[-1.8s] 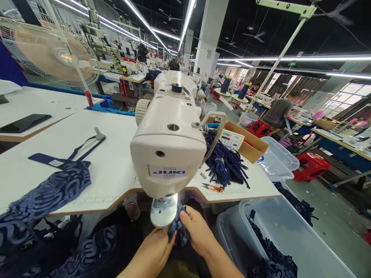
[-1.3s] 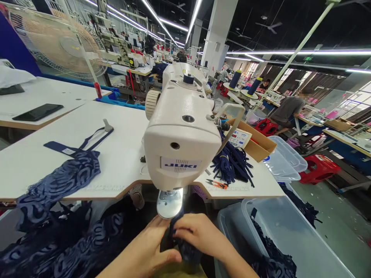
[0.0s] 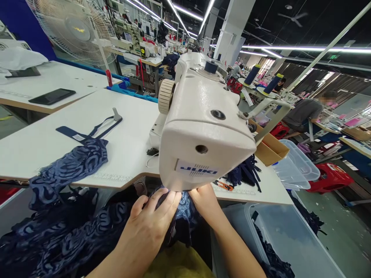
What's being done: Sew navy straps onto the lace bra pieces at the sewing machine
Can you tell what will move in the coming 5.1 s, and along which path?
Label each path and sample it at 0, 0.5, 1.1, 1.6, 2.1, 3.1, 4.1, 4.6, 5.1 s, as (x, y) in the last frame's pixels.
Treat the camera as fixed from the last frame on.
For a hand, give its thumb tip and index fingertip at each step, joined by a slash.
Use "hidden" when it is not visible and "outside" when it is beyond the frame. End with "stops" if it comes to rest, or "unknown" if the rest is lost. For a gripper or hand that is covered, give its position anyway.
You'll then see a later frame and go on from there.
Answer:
navy lace bra piece: (184, 214) (184, 214) (182, 213) (185, 212) (181, 217) (181, 215) (202, 228) (195, 229) (188, 230)
left hand: (164, 211)/(181, 198) (165, 212)/(180, 198) (169, 209)/(178, 197) (177, 214)/(183, 198) (170, 220)/(182, 202) (167, 216)/(179, 200) (175, 245)/(188, 224) unknown
right hand: (191, 183)/(187, 185) (189, 183)/(185, 186) (188, 184)/(183, 188) (192, 185)/(188, 186) (191, 189)/(192, 190) (191, 187)/(188, 187) (215, 195)/(214, 196) (243, 173)/(239, 170) (246, 169)/(244, 170)

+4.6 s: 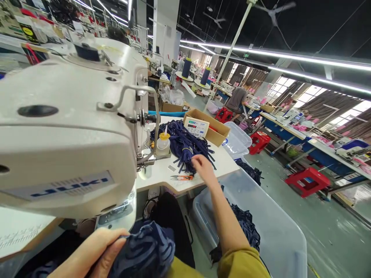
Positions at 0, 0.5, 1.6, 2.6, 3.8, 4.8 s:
navy lace bra piece: (144, 244) (137, 250) (111, 269) (107, 273) (114, 270) (119, 265)
navy strap: hidden (201, 157) (158, 180) (159, 177) hidden hidden
right hand: (194, 162)/(192, 161) (200, 157)/(199, 158) (132, 204)/(135, 198) (133, 205)/(135, 198) (126, 195)/(125, 195) (123, 194)/(114, 184)

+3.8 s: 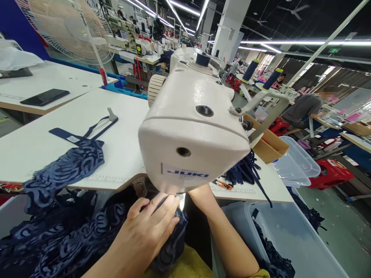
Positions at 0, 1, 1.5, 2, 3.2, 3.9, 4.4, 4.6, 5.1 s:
navy lace bra piece: (171, 241) (174, 239) (169, 239) (171, 241) (168, 195) (172, 223) (176, 252) (168, 242) (179, 224)
right hand: (181, 180)/(181, 180) (180, 178)/(175, 167) unknown

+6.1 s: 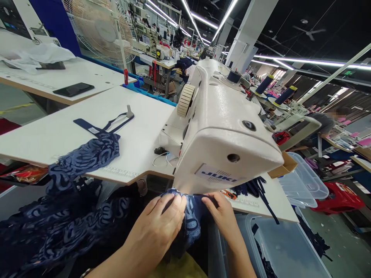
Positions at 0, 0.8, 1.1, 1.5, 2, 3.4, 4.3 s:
navy lace bra piece: (191, 219) (196, 215) (182, 208) (175, 200) (176, 202) (174, 199) (172, 198)
left hand: (181, 215)/(189, 203) (200, 242)/(192, 204) (164, 218)/(174, 204) (173, 223)/(188, 211) (173, 223)/(189, 212) (172, 218)/(187, 205) (168, 221)/(185, 205)
right hand: (204, 199)/(204, 200) (227, 209)/(225, 219) (211, 204)/(207, 200) (195, 200)/(193, 201) (198, 197)/(189, 201) (198, 196)/(191, 187) (195, 194)/(190, 201)

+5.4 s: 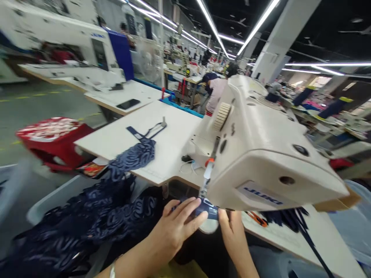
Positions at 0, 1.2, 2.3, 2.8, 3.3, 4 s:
navy lace bra piece: (194, 208) (203, 244) (253, 261) (225, 247) (203, 254) (208, 256)
navy strap: hidden (228, 247) (147, 226) (132, 188) (207, 229) (211, 226)
left hand: (186, 223)/(205, 216) (146, 189)/(146, 189) (106, 218)/(98, 229) (106, 161)/(103, 166) (204, 233)/(202, 240) (201, 240)/(208, 227)
right hand: (221, 208)/(219, 200) (220, 258)/(216, 269) unknown

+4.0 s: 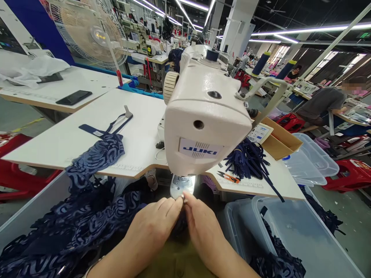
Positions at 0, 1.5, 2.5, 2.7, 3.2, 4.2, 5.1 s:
navy lace bra piece: (181, 222) (180, 218) (183, 220) (183, 220) (161, 208) (177, 209) (172, 186)
navy strap: (183, 198) (188, 216) (191, 207) (194, 206) (199, 211) (197, 185) (191, 184)
left hand: (173, 211)/(181, 199) (183, 213)/(187, 202) (183, 213)/(185, 211) (182, 212)/(185, 212) (183, 216)/(185, 221) (177, 197)/(185, 190) (183, 201)/(193, 187)
right hand: (189, 208)/(184, 193) (186, 205)/(187, 212) (190, 205)/(188, 208) (190, 209)/(187, 213) (188, 215)/(188, 221) (189, 193)/(188, 191) (194, 171)/(190, 175)

